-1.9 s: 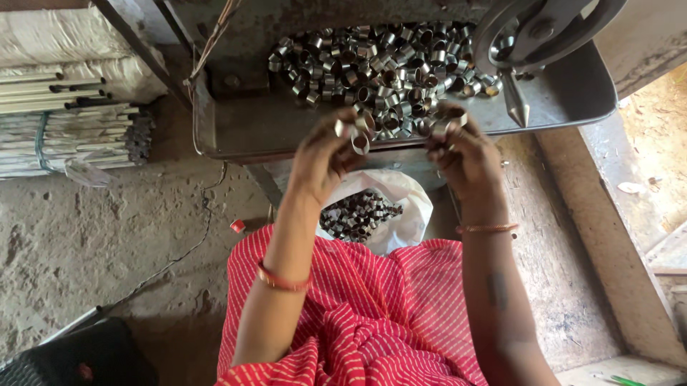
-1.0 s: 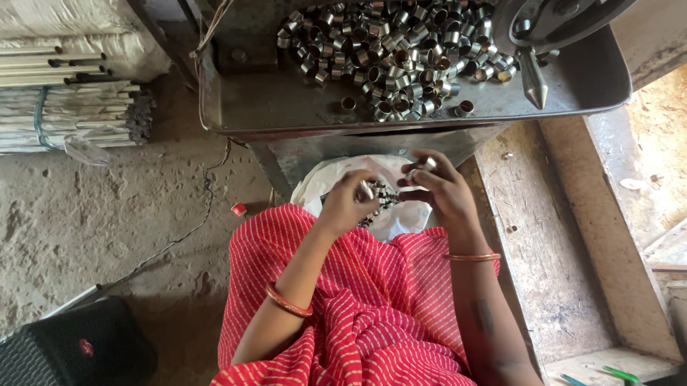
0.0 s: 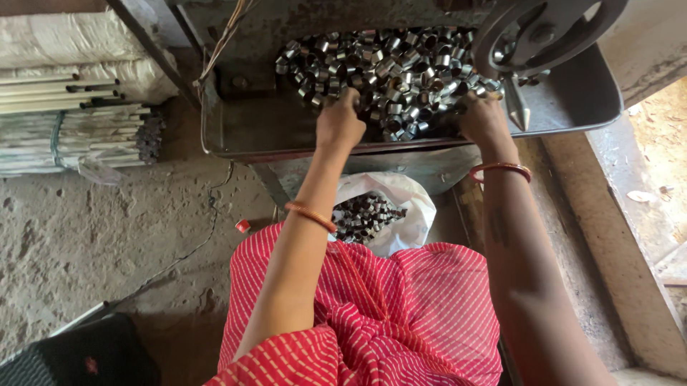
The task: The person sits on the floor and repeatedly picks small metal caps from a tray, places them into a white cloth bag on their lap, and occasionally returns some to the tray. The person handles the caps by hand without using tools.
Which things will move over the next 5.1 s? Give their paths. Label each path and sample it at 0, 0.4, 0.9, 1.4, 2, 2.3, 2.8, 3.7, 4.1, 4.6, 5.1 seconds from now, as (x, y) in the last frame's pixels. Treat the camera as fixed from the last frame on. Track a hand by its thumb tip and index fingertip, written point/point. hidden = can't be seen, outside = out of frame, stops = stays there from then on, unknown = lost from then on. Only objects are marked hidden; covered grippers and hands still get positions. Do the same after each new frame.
handful of metal caps: (468, 104) (469, 103) (425, 142) (386, 170) (467, 137) (451, 104) (447, 105) (405, 168) (412, 164) (468, 98) (461, 97)
handful of metal caps: (338, 99) (320, 104) (359, 188) (369, 210) hidden hidden hidden hidden hidden hidden hidden
handful of metal caps: hidden hidden hidden hidden hidden (321, 96) (324, 95) (376, 192) (365, 203) hidden hidden
left hand: (358, 122)/(355, 97) (307, 97)/(313, 84) (334, 167)/(359, 161) (363, 198)/(369, 191) (354, 110)/(345, 82) (325, 104)/(329, 89) (308, 84)/(315, 84) (373, 172)/(380, 166) (375, 201)/(370, 184) (308, 128)/(276, 102) (352, 120)/(344, 91)
right hand: (443, 119)/(460, 99) (451, 119)/(459, 101) (425, 127)/(421, 118) (392, 162)/(388, 156) (476, 125)/(466, 116) (436, 111)/(441, 94) (433, 111)/(440, 100) (403, 170)/(399, 159) (408, 171)/(405, 153) (453, 95)/(460, 85) (446, 99)/(456, 97)

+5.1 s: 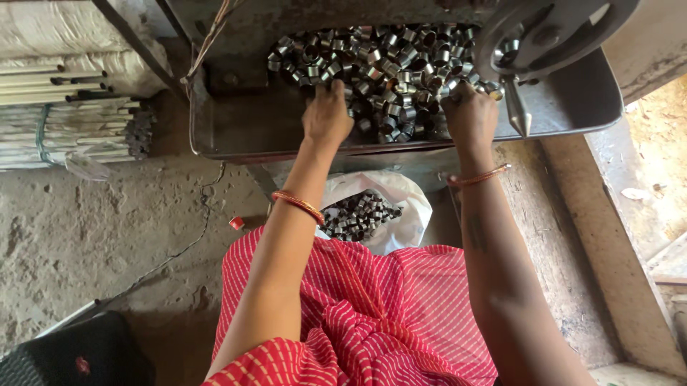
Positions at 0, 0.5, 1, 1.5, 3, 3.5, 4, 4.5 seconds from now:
handful of metal caps: (459, 94) (466, 92) (396, 187) (415, 200) (379, 201) hidden hidden hidden
handful of metal caps: (331, 92) (317, 105) (359, 198) hidden hidden hidden hidden hidden
handful of metal caps: hidden hidden hidden hidden hidden hidden (322, 93) (365, 175)
left hand: (348, 117)/(339, 88) (305, 100)/(315, 97) (339, 184)/(356, 181) (353, 218)/(353, 214) (370, 167)/(372, 157) (324, 118)/(328, 106) (329, 108)/(334, 107) (338, 158)/(357, 157)
right hand: (444, 97)/(454, 95) (450, 89)/(458, 90) (397, 164)/(388, 162) (427, 175)/(410, 181) (412, 180)/(379, 177) (395, 129)/(433, 83) (403, 103)/(429, 81) (358, 198)/(364, 142)

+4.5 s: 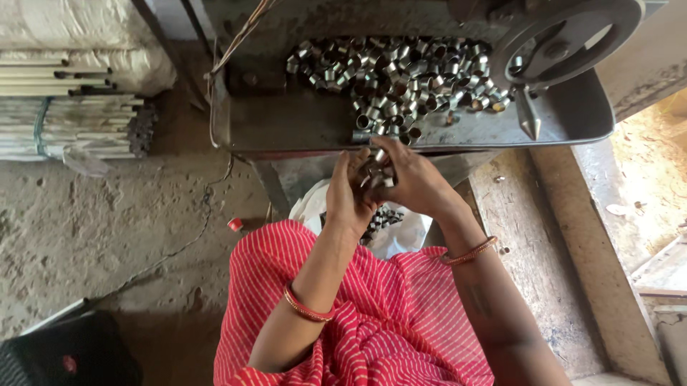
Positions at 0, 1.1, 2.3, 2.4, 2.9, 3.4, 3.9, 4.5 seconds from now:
handful of metal caps: hidden hidden (313, 97) (315, 97) (361, 169) (382, 212) (367, 216) hidden
handful of metal caps: hidden hidden (482, 126) (471, 150) (455, 217) (449, 224) (436, 228) (363, 230)
left hand: (349, 154)/(366, 154) (370, 153)/(369, 142) (282, 81)/(306, 70) (286, 81)/(310, 71) (350, 170)/(355, 144) (369, 208)/(376, 190) (362, 204)/(365, 198) (363, 209)/(371, 211)
right hand: (369, 193)/(376, 138) (435, 138)/(447, 135) (497, 103)/(479, 108) (493, 129)/(464, 130) (476, 199)/(446, 200) (469, 205)/(437, 206) (452, 209)/(424, 211) (397, 137)/(426, 103)

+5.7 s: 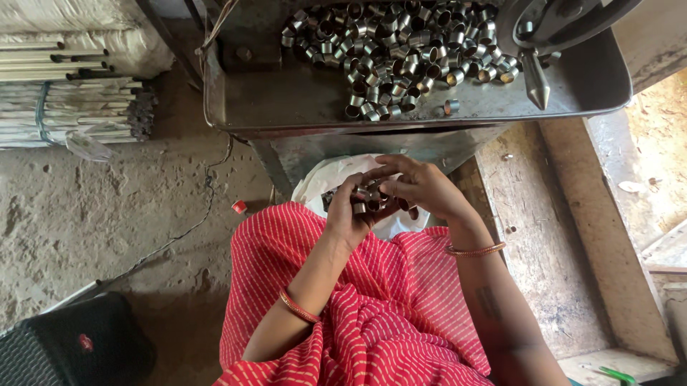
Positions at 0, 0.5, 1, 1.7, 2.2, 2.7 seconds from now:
handful of metal caps: (371, 198) (450, 192) (439, 221) (438, 224) (438, 226) (429, 224)
handful of metal caps: hidden hidden hidden hidden (343, 83) (349, 97)
left hand: (359, 174)/(386, 168) (373, 141)/(369, 130) (379, 124)/(371, 99) (381, 110)/(369, 87) (339, 71)/(339, 63) (323, 84)/(339, 71)
right hand: (385, 183)/(379, 160) (459, 165)/(443, 173) (443, 197)/(429, 201) unknown

